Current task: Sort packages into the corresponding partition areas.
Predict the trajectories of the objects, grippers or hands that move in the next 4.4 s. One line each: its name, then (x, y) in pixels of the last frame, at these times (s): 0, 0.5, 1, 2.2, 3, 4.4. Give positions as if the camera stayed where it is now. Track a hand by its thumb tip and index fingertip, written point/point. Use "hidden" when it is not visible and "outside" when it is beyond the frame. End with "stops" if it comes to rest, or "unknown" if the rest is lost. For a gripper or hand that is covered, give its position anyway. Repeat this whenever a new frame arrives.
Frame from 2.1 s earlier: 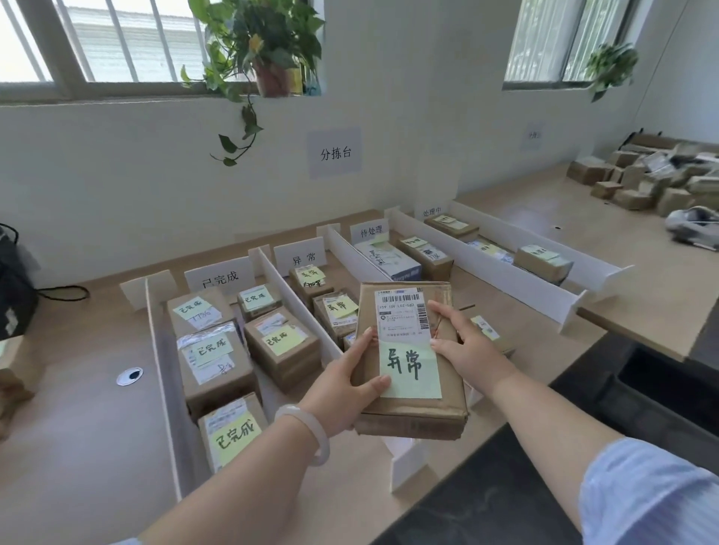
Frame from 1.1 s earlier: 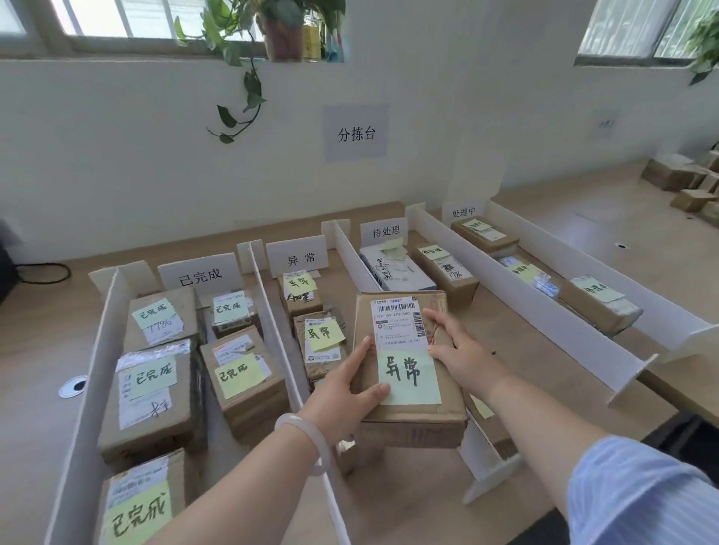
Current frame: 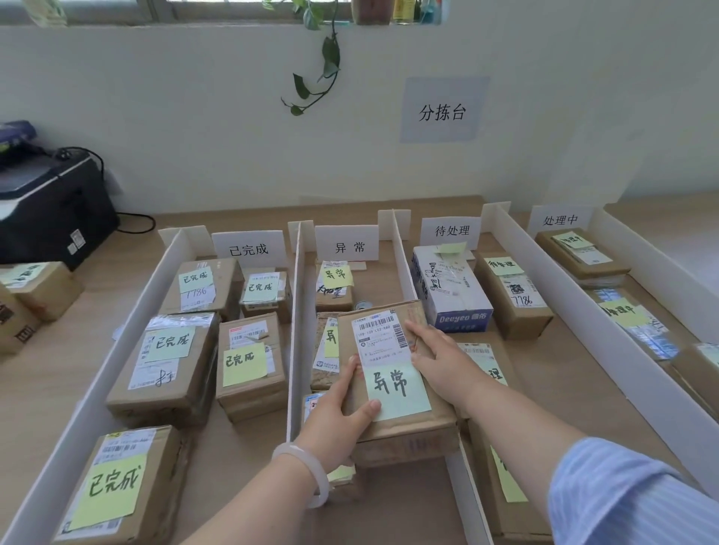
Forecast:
flat cardboard box with green 异常 note: (395, 380) (405, 378) (416, 377) (404, 377) (412, 394) hidden
left hand: (374, 398)/(354, 350) (391, 395)/(368, 346) (404, 396)/(380, 345) (390, 395)/(369, 347) (391, 412)/(363, 360) unknown
right hand: (412, 350)/(402, 317) (427, 353)/(415, 321) (439, 354)/(427, 320) (427, 355)/(416, 323) (416, 378)/(416, 336) outside

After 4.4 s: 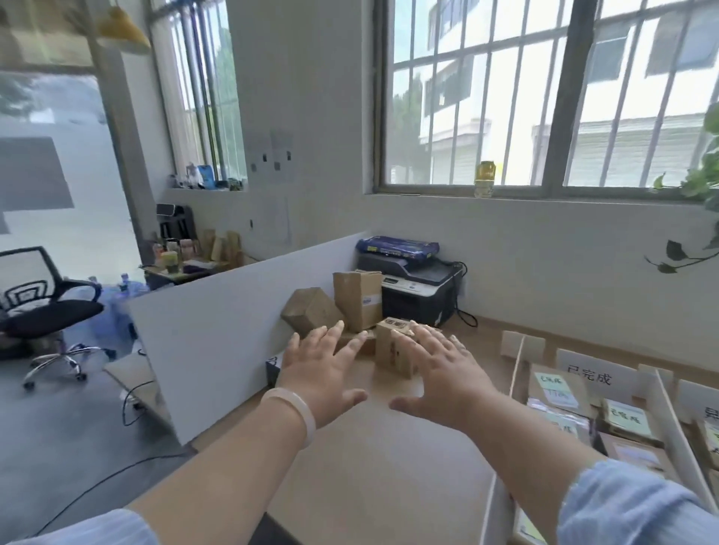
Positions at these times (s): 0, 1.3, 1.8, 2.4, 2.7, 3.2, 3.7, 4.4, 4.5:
small printed cardboard box with green 异常 note: (393, 344) (393, 344) (393, 344) (404, 353) (403, 351) (391, 362) (396, 359) (388, 368) (388, 366)
left hand: (365, 383)/(361, 324) (364, 331)/(369, 305) (383, 315)/(384, 300) (396, 325)/(395, 316) (391, 328)/(391, 318) (378, 326)/(374, 330) (374, 337)/(382, 325) (368, 335)/(363, 322) (368, 336)/(363, 324)
right hand: (382, 395)/(390, 322) (386, 341)/(405, 313) (406, 321)/(423, 312) (408, 326)/(424, 323) (404, 328)/(417, 325) (401, 334)/(401, 339) (394, 345)/(414, 340) (385, 347)/(400, 331) (385, 345)/(404, 331)

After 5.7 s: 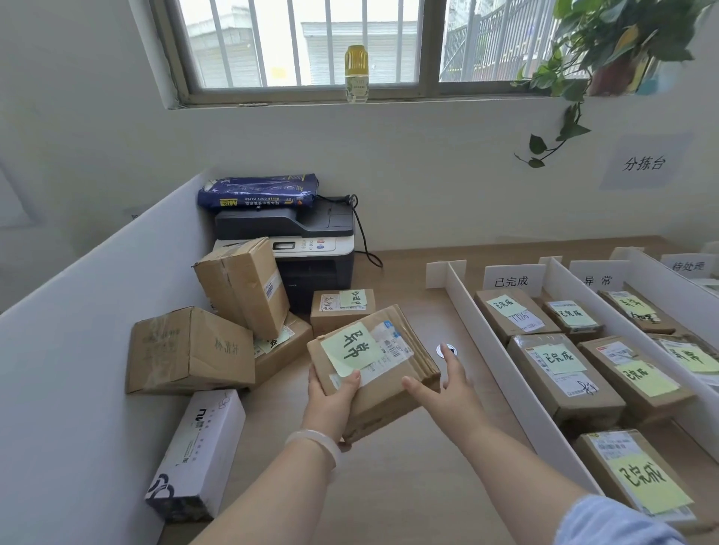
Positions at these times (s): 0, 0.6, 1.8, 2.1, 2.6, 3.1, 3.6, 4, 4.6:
small printed cardboard box with green 异常 note: (372, 370) (393, 364) (467, 394) (545, 417) outside outside outside outside outside
left hand: (358, 374)/(322, 365) (370, 366)/(326, 359) (433, 390)/(413, 345) (516, 416)/(500, 359) outside outside outside outside (716, 292)/(683, 273)
right hand: (402, 378)/(441, 340) (418, 377)/(457, 324) (487, 401)/(530, 351) (587, 433)/(614, 382) outside outside outside outside outside

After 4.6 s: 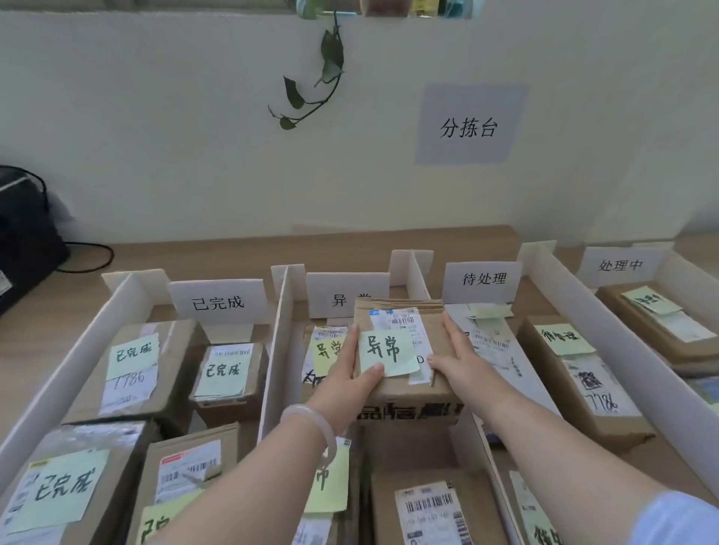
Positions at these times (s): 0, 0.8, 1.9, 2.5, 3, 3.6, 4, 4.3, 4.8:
small printed cardboard box with green 异常 note: (403, 360) (409, 377) hidden hidden hidden hidden hidden hidden hidden

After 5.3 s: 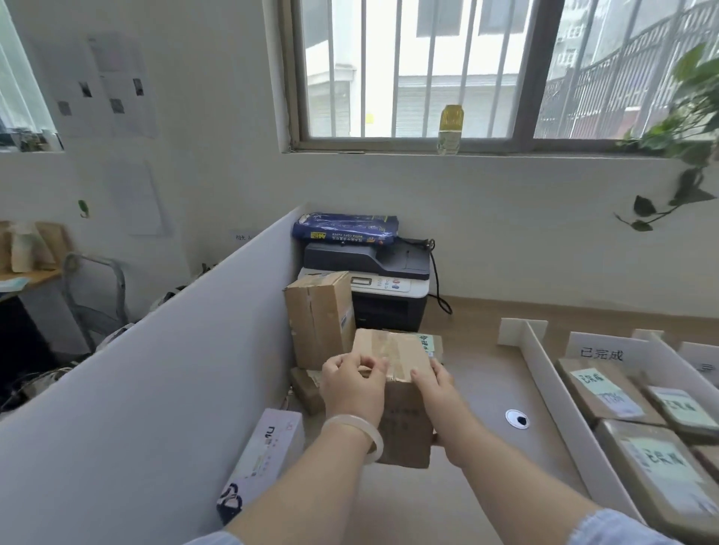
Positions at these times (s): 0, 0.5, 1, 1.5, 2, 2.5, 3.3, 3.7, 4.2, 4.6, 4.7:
taped cardboard box with green 待处理 note: (393, 393) (472, 382) (470, 369) (457, 366) (474, 371) (458, 362) (483, 377) (474, 369) (476, 374) (506, 387) (509, 386)
left hand: (385, 357)/(375, 355) (473, 386)/(461, 360) (464, 390)/(453, 358) (446, 384)/(437, 355) (483, 380)/(435, 354) (468, 384)/(435, 343) (493, 401)/(446, 345) (471, 395)/(457, 353) (500, 403)/(433, 355) (522, 409)/(454, 358) (527, 406)/(456, 356)
right hand: (416, 366)/(425, 357) (517, 374)/(505, 358) (509, 370)/(505, 346) (500, 378)/(507, 372) (477, 402)/(508, 372) (478, 400)/(493, 353) (502, 409)/(513, 394) (498, 406)/(515, 370) (509, 402)/(510, 366) (534, 406)/(554, 388) (534, 411)/(564, 388)

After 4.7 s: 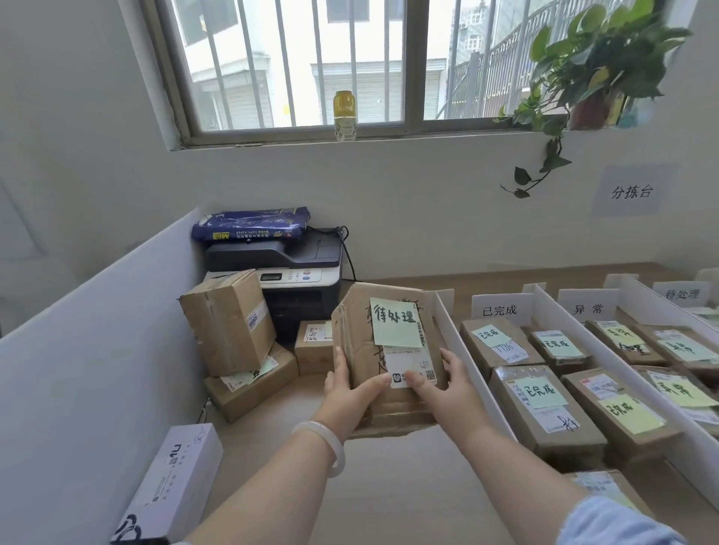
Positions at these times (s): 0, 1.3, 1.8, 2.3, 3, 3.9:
taped cardboard box with green 待处理 note: (390, 356) (708, 417) outside outside outside outside
left hand: (395, 372)/(343, 337) (694, 446)/(673, 368) outside outside outside outside
right hand: (408, 375)/(435, 348) outside outside outside outside outside

